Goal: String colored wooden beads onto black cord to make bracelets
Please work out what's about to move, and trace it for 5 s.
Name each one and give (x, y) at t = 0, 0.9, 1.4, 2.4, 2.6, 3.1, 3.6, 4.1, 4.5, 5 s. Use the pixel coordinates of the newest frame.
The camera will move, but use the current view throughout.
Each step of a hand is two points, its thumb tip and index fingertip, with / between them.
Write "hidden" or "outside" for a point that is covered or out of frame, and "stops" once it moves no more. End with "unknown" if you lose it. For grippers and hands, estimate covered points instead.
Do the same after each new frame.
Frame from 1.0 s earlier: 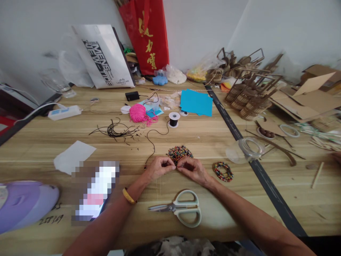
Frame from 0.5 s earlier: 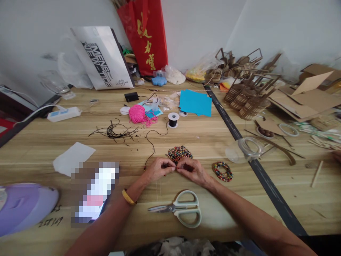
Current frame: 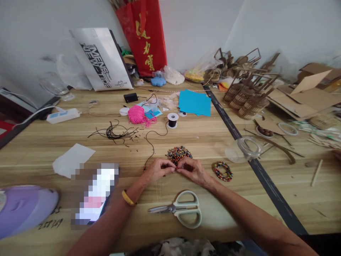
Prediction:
partly beaded cord: (173, 170) (168, 172) (167, 173) (164, 172) stops
left hand: (176, 170)/(176, 170) (174, 164)/(176, 164) (176, 168)/(176, 167) (173, 162)/(170, 165) (171, 161)/(169, 164) (169, 160)/(168, 163) stops
right hand: (177, 171)/(178, 171) (180, 169)/(178, 169) (180, 168)/(179, 169) (174, 170)/(170, 169) (174, 168)/(171, 168) (175, 167)/(172, 164) (181, 166)/(180, 162) (180, 167)/(178, 164) (176, 164)/(174, 163) (177, 162)/(174, 162)

